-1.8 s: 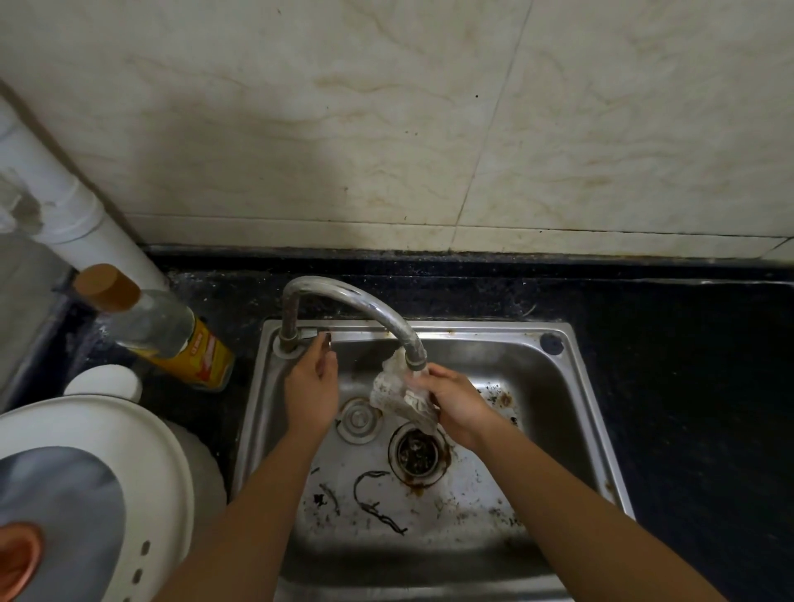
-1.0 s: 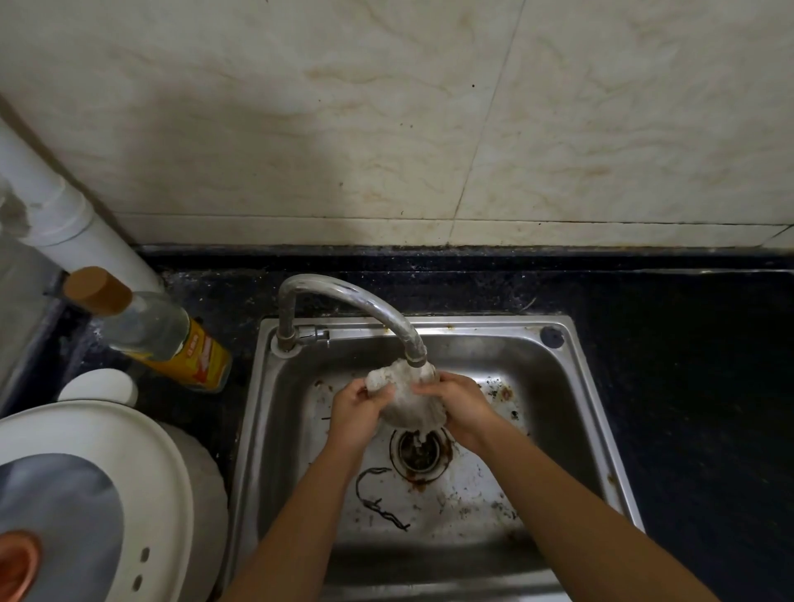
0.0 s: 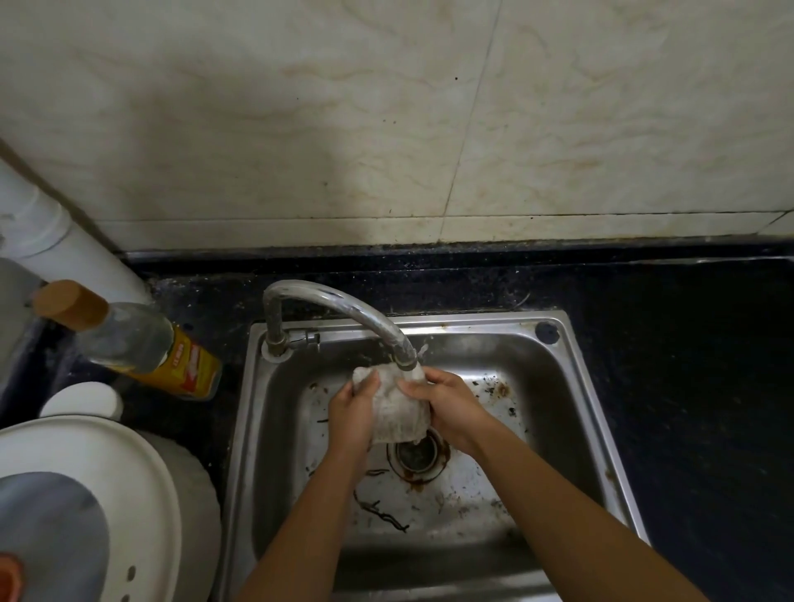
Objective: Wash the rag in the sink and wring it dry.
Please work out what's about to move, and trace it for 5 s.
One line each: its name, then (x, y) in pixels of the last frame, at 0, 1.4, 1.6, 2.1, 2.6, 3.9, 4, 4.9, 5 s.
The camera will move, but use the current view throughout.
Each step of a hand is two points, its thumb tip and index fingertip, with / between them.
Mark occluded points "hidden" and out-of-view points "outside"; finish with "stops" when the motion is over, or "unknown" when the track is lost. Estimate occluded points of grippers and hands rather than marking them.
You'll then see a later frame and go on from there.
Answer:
white rag: (395, 407) (396, 406) (397, 402) (402, 409) (393, 402) (404, 389) stops
left hand: (380, 373)/(384, 373) (378, 375)/(386, 378) (387, 369)/(393, 374) (372, 362)/(392, 382) (380, 360)/(398, 381) (388, 362)/(405, 373) (384, 357)/(401, 370) (381, 356)/(401, 378) (383, 351)/(400, 379)
right hand: (396, 386)/(391, 376) (391, 383)/(389, 374) (395, 362)/(392, 373) (397, 378)/(389, 384) (394, 356)/(383, 373) (405, 355)/(398, 383) (398, 370)/(393, 381) (388, 376)/(389, 372) (388, 378)/(391, 368)

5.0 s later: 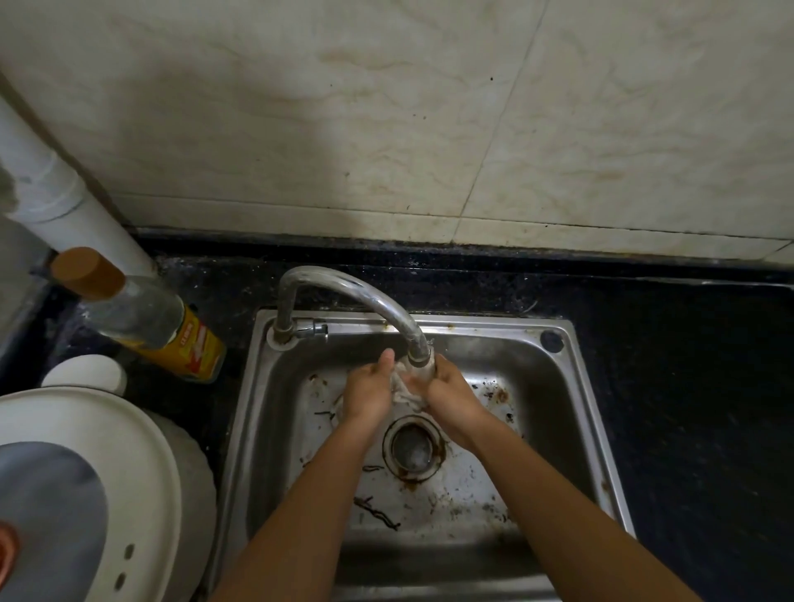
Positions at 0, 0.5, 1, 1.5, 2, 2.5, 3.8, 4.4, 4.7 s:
white rag: (404, 389) (397, 391) (403, 399) (404, 394) (403, 389) (404, 379) (436, 365) (425, 338) (424, 332)
left hand: (391, 347)/(406, 377) (383, 359)/(399, 371) (385, 338)/(404, 359) (395, 357)/(407, 360) (392, 351)/(413, 366) (387, 364)/(405, 365) (424, 328)/(440, 347) (388, 302)/(408, 311) (393, 303)/(424, 316)
right hand: (395, 374)/(398, 365) (401, 358)/(398, 365) (391, 361)/(384, 379) (397, 359)/(392, 377) (405, 364)/(401, 381) (415, 404)/(406, 386) (440, 340)/(432, 354) (427, 330)/(426, 348) (437, 329)/(432, 344)

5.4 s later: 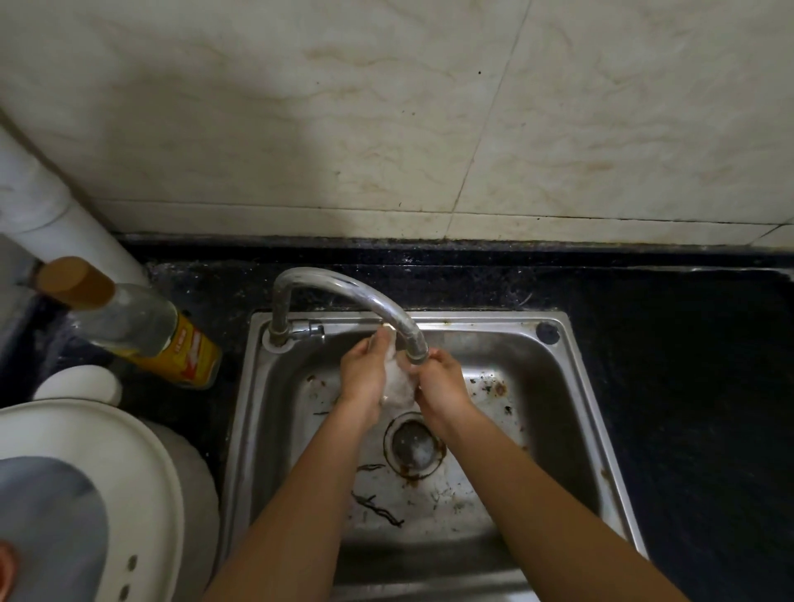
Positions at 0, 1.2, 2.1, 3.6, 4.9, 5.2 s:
white rag: (397, 379) (405, 376) (409, 382) (385, 385) (400, 395) (396, 387)
left hand: (384, 329)/(398, 337) (400, 352)/(403, 348) (403, 351)/(400, 362) (360, 343)/(377, 357) (367, 333)/(392, 355) (379, 339)/(400, 356)
right hand: (400, 365)/(401, 357) (398, 381)/(391, 371) (428, 358)/(432, 371) (395, 354)/(382, 370) (398, 360)/(391, 354) (399, 353)/(405, 361)

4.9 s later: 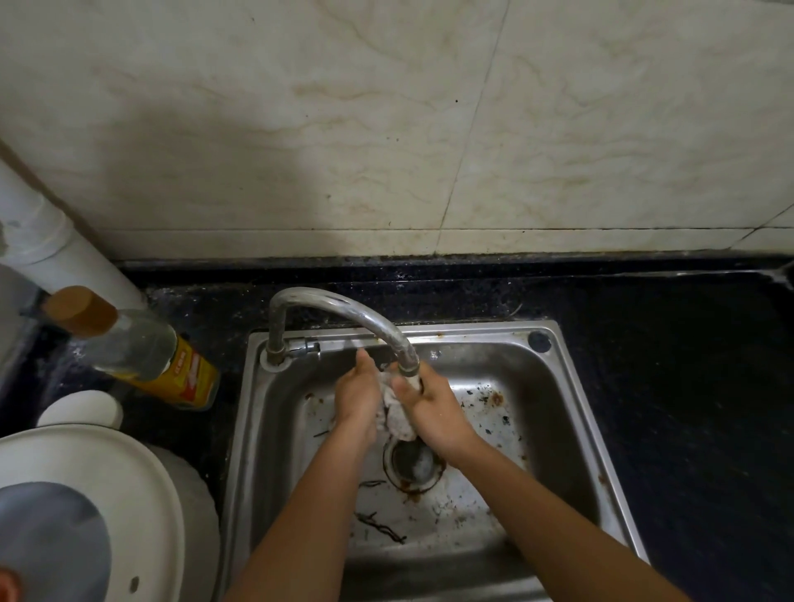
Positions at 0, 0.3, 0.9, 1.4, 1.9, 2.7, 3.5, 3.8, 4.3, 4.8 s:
white rag: (396, 407) (392, 400) (385, 400) (394, 388) (406, 389) (467, 427) (504, 423) (512, 404) (500, 379) (522, 371)
small chrome tap handle: (311, 348) (311, 348) (311, 348) (314, 350) (310, 334) (335, 376) stops
left hand: (362, 348)/(388, 368) (374, 354)/(395, 370) (354, 370)/(353, 367) (321, 363)/(320, 339) (312, 341)/(313, 334) (440, 437)/(439, 419) (529, 463)/(507, 430) (529, 430)/(531, 430) (484, 395)/(468, 407) (549, 422)/(540, 429)
right hand: (392, 373)/(385, 368) (393, 366)/(400, 374) (376, 365)/(383, 377) (383, 380)/(381, 373) (399, 381)/(393, 368) (498, 428)/(473, 402) (521, 422)/(518, 404) (535, 385)/(519, 379) (518, 369)/(490, 341) (511, 356)/(506, 321)

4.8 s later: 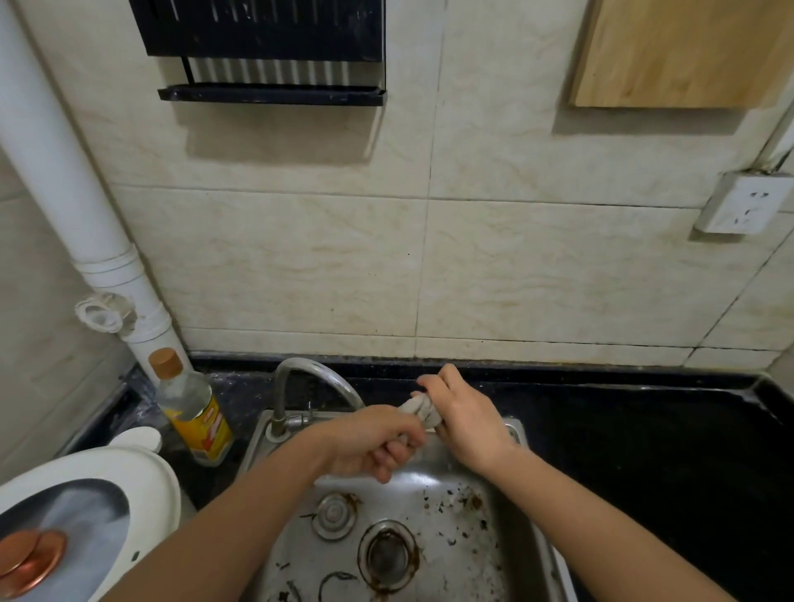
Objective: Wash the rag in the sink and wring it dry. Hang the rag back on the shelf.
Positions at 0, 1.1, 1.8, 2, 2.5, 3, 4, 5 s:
white rag: (419, 412) (425, 400) (419, 397) (422, 392) (430, 385) (412, 378) (417, 375) (408, 371)
left hand: (426, 441)/(414, 440) (439, 435)/(413, 424) (399, 375)/(389, 380) (403, 368)/(398, 367) (421, 378)/(414, 387) (394, 357)/(394, 377) (406, 346)/(416, 366) (402, 344)/(416, 341)
right hand: (424, 410)/(418, 383) (428, 394)/(427, 379) (412, 431)/(430, 433) (401, 423)/(416, 417) (442, 409)/(440, 392) (429, 406)/(425, 368) (434, 373)/(429, 336) (433, 367)/(421, 348)

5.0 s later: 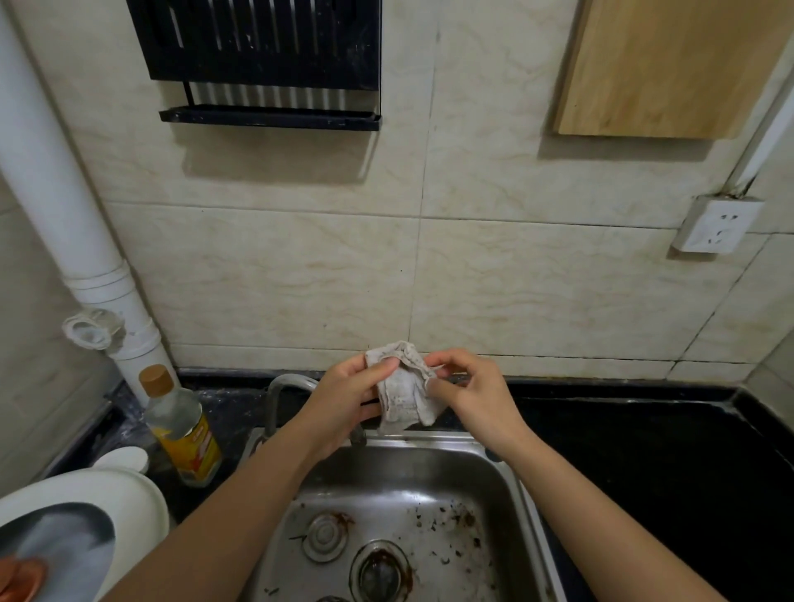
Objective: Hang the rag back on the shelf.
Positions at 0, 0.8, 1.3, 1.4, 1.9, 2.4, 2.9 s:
white rag: (403, 386) (404, 378) (379, 368) (375, 355) (348, 289) (276, 108) (258, 103)
left hand: (398, 359)/(411, 356) (387, 345)/(406, 351) (305, 328)/(330, 331) (293, 318)/(319, 320) (241, 217)/(248, 250) (164, 33)/(176, 62) (219, 120)/(196, 89)
right hand: (428, 382)/(416, 363) (429, 341)/(407, 358) (440, 353)/(423, 355) (448, 345)/(426, 337) (419, 269)/(412, 282) (369, 96)/(377, 103) (331, 145)/(333, 106)

